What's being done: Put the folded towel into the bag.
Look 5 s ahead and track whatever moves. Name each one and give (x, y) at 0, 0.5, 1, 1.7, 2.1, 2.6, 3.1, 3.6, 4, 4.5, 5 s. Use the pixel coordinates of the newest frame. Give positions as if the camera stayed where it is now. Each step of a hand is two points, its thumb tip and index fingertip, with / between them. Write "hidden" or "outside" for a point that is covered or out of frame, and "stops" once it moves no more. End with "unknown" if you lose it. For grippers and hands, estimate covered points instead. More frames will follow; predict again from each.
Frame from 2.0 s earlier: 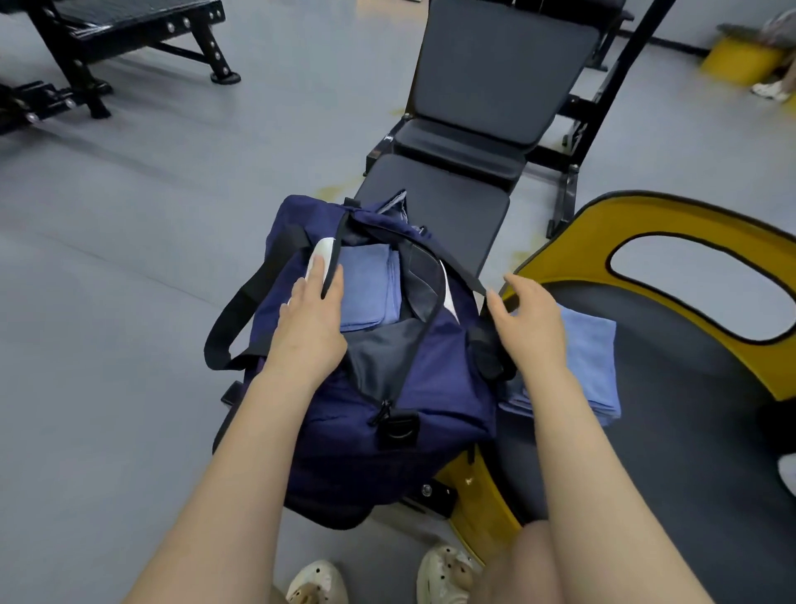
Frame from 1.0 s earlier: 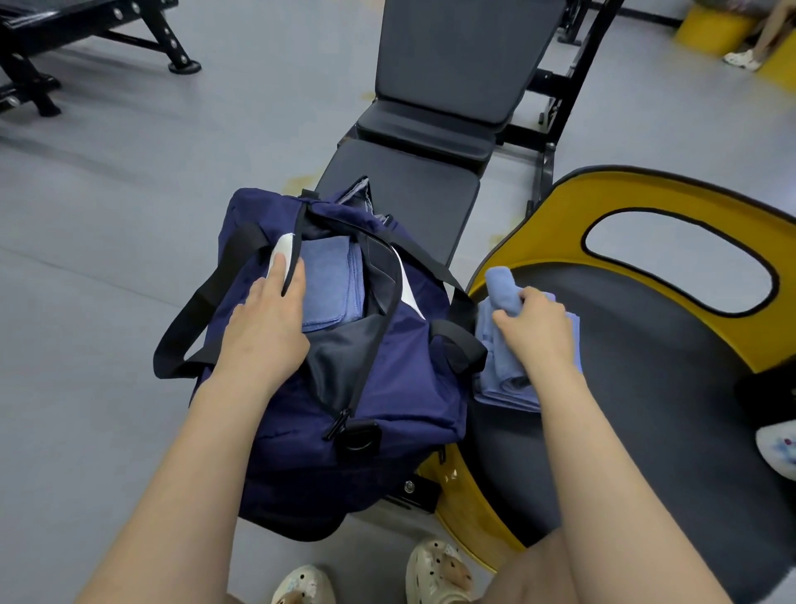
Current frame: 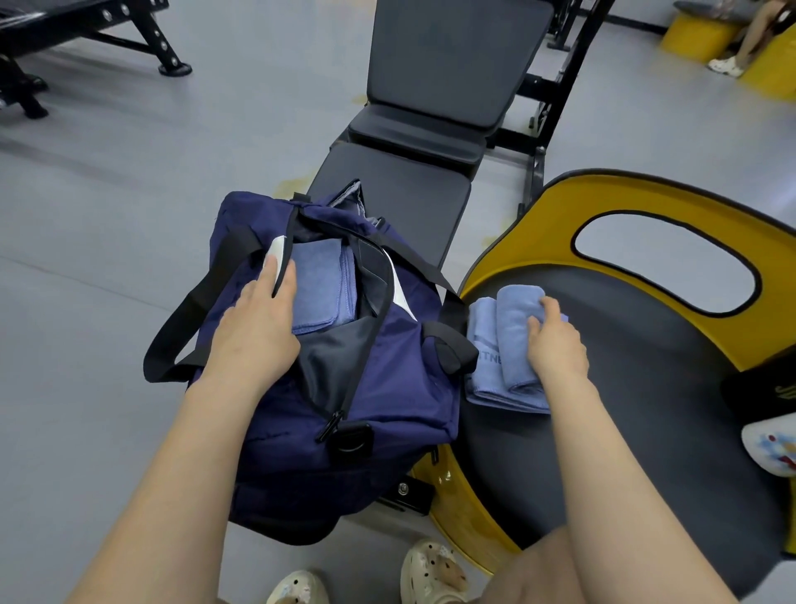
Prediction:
navy duffel bag: (330, 359) (329, 358) (333, 359) (304, 362) (294, 366) (290, 367) stops
folded blue towel: (521, 334) (523, 336) (516, 293) (332, 240) (288, 263) (287, 283) (302, 271) (295, 272) (305, 279) stops
left hand: (267, 323)/(284, 251) (265, 319)/(278, 248) (251, 314)/(260, 238) (210, 307)/(206, 227) (197, 308)/(186, 226) (194, 307)/(183, 224) (196, 306)/(186, 220) (194, 303)/(181, 220) (193, 306)/(175, 217) (193, 299)/(178, 214) (204, 300)/(192, 218)
right hand: (536, 317)/(544, 299) (523, 322)/(537, 293) (530, 279)/(541, 246) (344, 230)/(350, 181) (290, 258)/(295, 214) (282, 270)/(288, 236) (294, 258)/(308, 234) (305, 251)/(316, 262) (256, 316)/(246, 282) (248, 290)/(253, 243) (250, 298)/(259, 252)

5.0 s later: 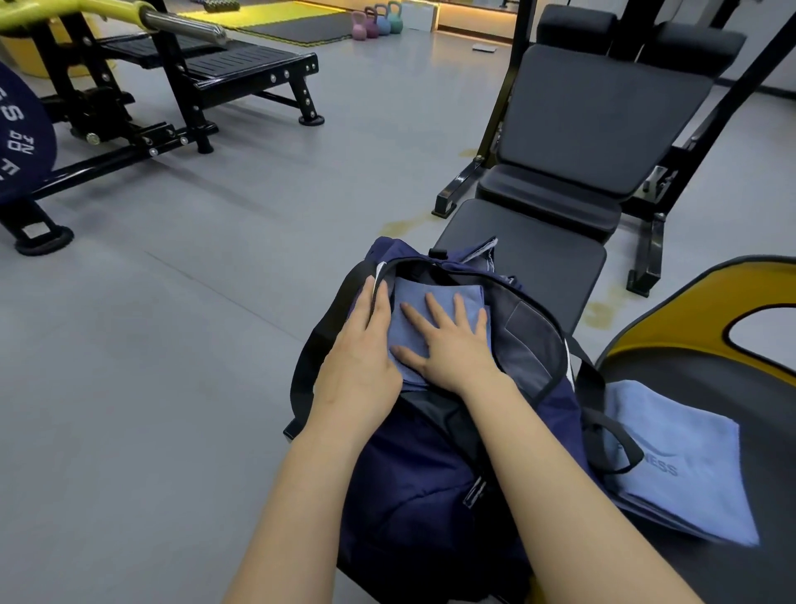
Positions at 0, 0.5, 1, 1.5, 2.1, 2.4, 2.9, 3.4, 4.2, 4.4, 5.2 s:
navy duffel bag: (444, 423) (445, 426) (470, 425) (469, 420) (466, 418) (467, 418) (466, 418) (469, 420) (448, 424) (444, 428) (444, 430)
folded blue towel: (679, 461) (679, 461) (679, 461) (700, 460) (644, 423) (670, 441) (667, 444) (674, 416) (475, 306) (444, 317) (442, 322)
left hand: (373, 344)/(378, 267) (399, 362)/(414, 288) (405, 367)/(426, 295) (418, 368)/(438, 298) (419, 367)/(438, 296) (420, 369)/(437, 297) (418, 368)/(438, 295) (408, 359)/(427, 285) (374, 353)/(386, 273) (365, 352)/(378, 273) (365, 341)/(370, 263)
right hand: (393, 343)/(404, 299) (456, 347)/(474, 298) (612, 361)/(627, 340) (615, 430)/(657, 407) (637, 406)/(646, 401) (699, 433)/(702, 403) (662, 422)/(694, 441) (666, 394)/(683, 416) (485, 290)/(510, 264) (453, 300)/(481, 269) (390, 341)/(387, 302)

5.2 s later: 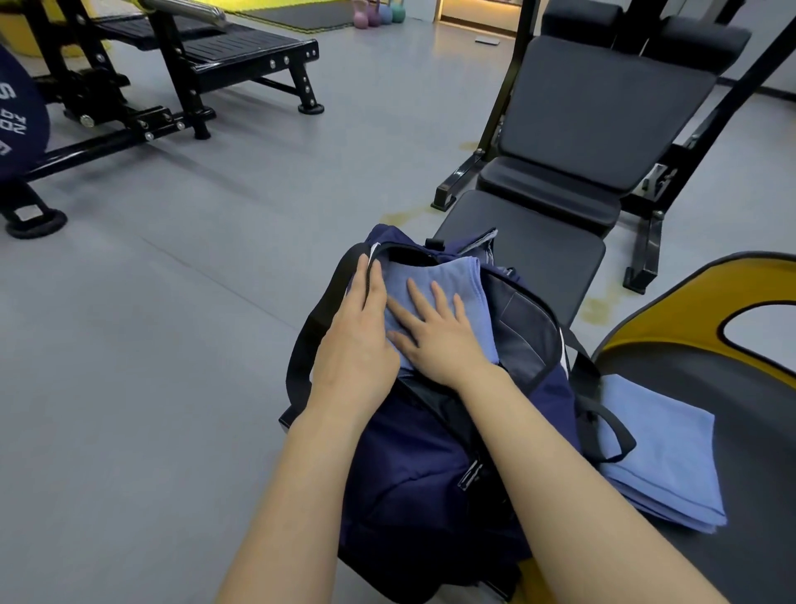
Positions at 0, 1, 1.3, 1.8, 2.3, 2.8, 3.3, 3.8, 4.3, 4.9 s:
navy duffel bag: (442, 417) (445, 418) (442, 420) (462, 416) stops
folded blue towel: (660, 446) (660, 446) (660, 446) (660, 446) (703, 459) (672, 421) (653, 424) (648, 426) (646, 422) (693, 317)
left hand: (364, 327)/(371, 248) (377, 335)/(388, 255) (394, 347)/(412, 270) (388, 355)/(421, 278) (390, 353)/(423, 282) (391, 351)/(424, 282) (391, 354)/(423, 286) (393, 354)/(424, 286) (394, 354)/(424, 284) (373, 336)/(388, 258)
right hand: (389, 329)/(386, 290) (391, 329)/(414, 273) (421, 324)/(450, 272) (623, 343)/(642, 332) (605, 420)/(633, 403) (635, 404)/(642, 395) (637, 403)/(652, 380) (639, 410)/(659, 434) (634, 405)/(651, 409) (664, 291)/(699, 280)

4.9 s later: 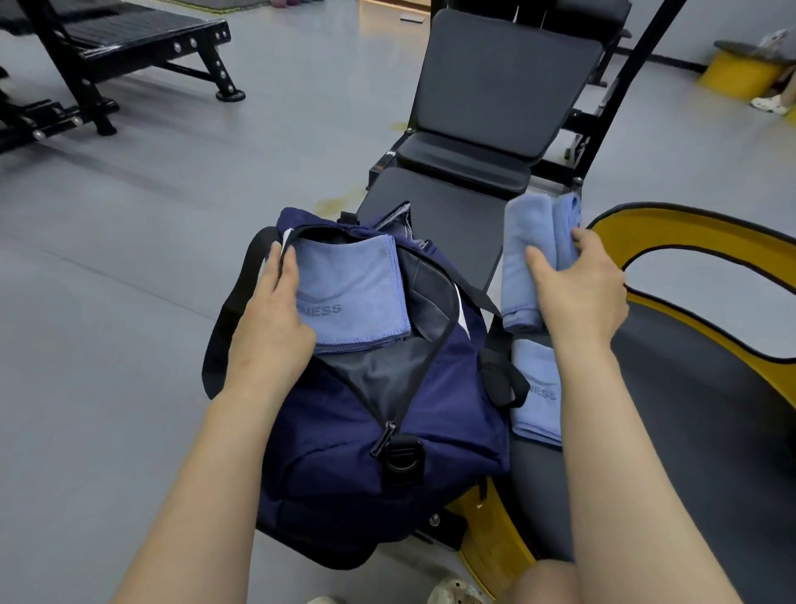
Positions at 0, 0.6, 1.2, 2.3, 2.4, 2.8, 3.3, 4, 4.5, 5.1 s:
navy duffel bag: (376, 380) (354, 386) (352, 385) (354, 381) (354, 379) (359, 384) (372, 384) (386, 377) stops
folded blue towel: (537, 259) (347, 277) (340, 270) (352, 278) (350, 280) (352, 288) (369, 286) stops
folded blue towel: (540, 392) (540, 392) (540, 392) (540, 392) (540, 392) (540, 392) (540, 392) (572, 395) (552, 378) (557, 394)
left hand: (275, 317)/(282, 237) (269, 321)/(269, 238) (268, 322)/(269, 238) (267, 309)/(269, 220) (267, 307)/(269, 223) (278, 310)/(283, 225) (301, 332)/(314, 251) (308, 335)/(327, 256) stops
right hand: (539, 243)/(570, 230) (349, 262)/(381, 240) (344, 244)/(380, 221) (293, 291)/(317, 243) (296, 297)/(325, 237) (301, 306)/(327, 250) (407, 258)/(432, 220) (527, 384)/(541, 367) (542, 375)/(545, 379) (558, 376)/(584, 368)

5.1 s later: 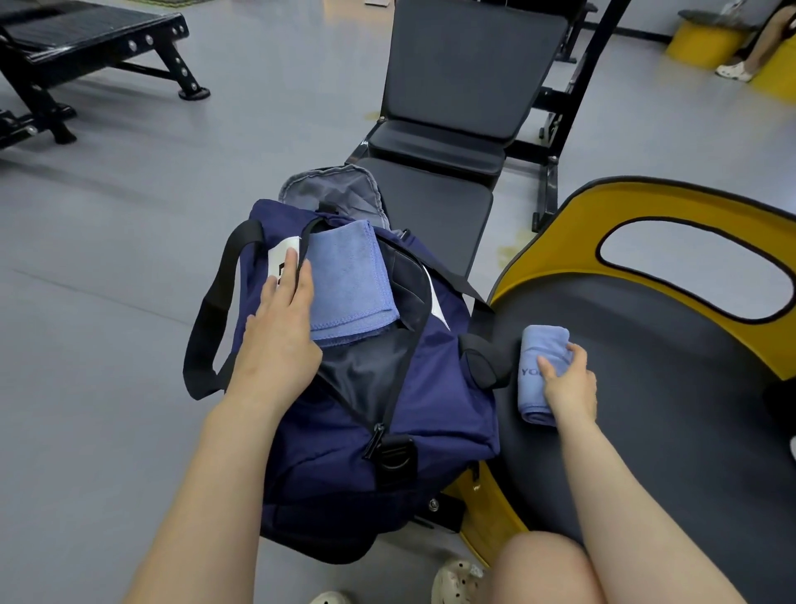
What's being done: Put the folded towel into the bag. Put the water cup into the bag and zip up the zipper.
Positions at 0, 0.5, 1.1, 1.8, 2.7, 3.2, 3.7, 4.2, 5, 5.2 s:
navy duffel bag: (371, 371) (369, 372) (367, 374) (342, 381) (343, 374) (354, 379) (368, 372) (367, 357) (513, 407) (624, 451)
folded blue towel: (542, 372) (533, 370) (496, 243) (308, 247) (330, 264) (346, 273) (344, 271) (349, 268) (550, 286) (698, 339)
left hand: (283, 335)/(299, 254) (278, 329)/(291, 245) (278, 322)/(288, 238) (260, 317)/(254, 228) (266, 308)/(252, 213) (296, 306)/(285, 222) (278, 271)/(260, 212) (254, 223)/(266, 212) (445, 133)/(462, 120) (597, 135)/(601, 107)
right hand: (543, 355)/(567, 344) (527, 355)/(544, 367) (500, 230)/(503, 243) (313, 244)/(343, 207) (284, 274)/(295, 249) (313, 292)/(326, 241) (404, 274)/(422, 274) (445, 210)/(439, 230) (689, 164)/(752, 199) outside

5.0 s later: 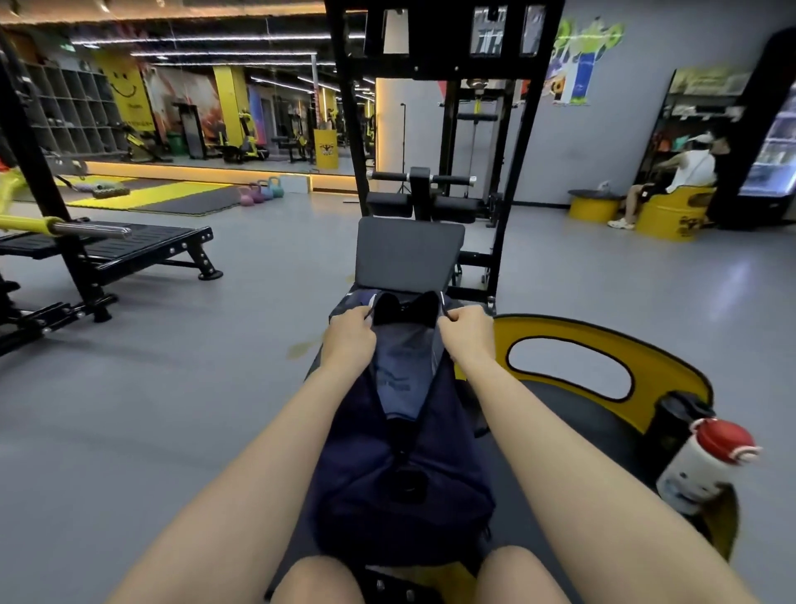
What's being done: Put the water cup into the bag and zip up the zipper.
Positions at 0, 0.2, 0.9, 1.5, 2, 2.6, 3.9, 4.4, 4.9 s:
navy duffel bag: (403, 430) (448, 440) (552, 477) (540, 495) (532, 493) (545, 466) (599, 442) (573, 444) (589, 453)
folded blue towel: (403, 371) (450, 383) hidden hidden hidden hidden hidden hidden hidden
left hand: (361, 320)/(371, 313) (410, 318)/(418, 306) (557, 384)/(562, 376) (553, 460)/(536, 432) (511, 453)/(505, 452) (522, 380)/(537, 380) (571, 320)/(591, 324) (562, 354)/(566, 354) (577, 386)/(600, 378)
right hand: (450, 323)/(455, 335) (502, 331)/(510, 342) (598, 394)/(588, 402) (572, 427)/(562, 384) (545, 428)/(527, 425) (588, 381)/(577, 385) (619, 358)/(626, 357) (574, 374)/(578, 375) (613, 384)/(616, 399)

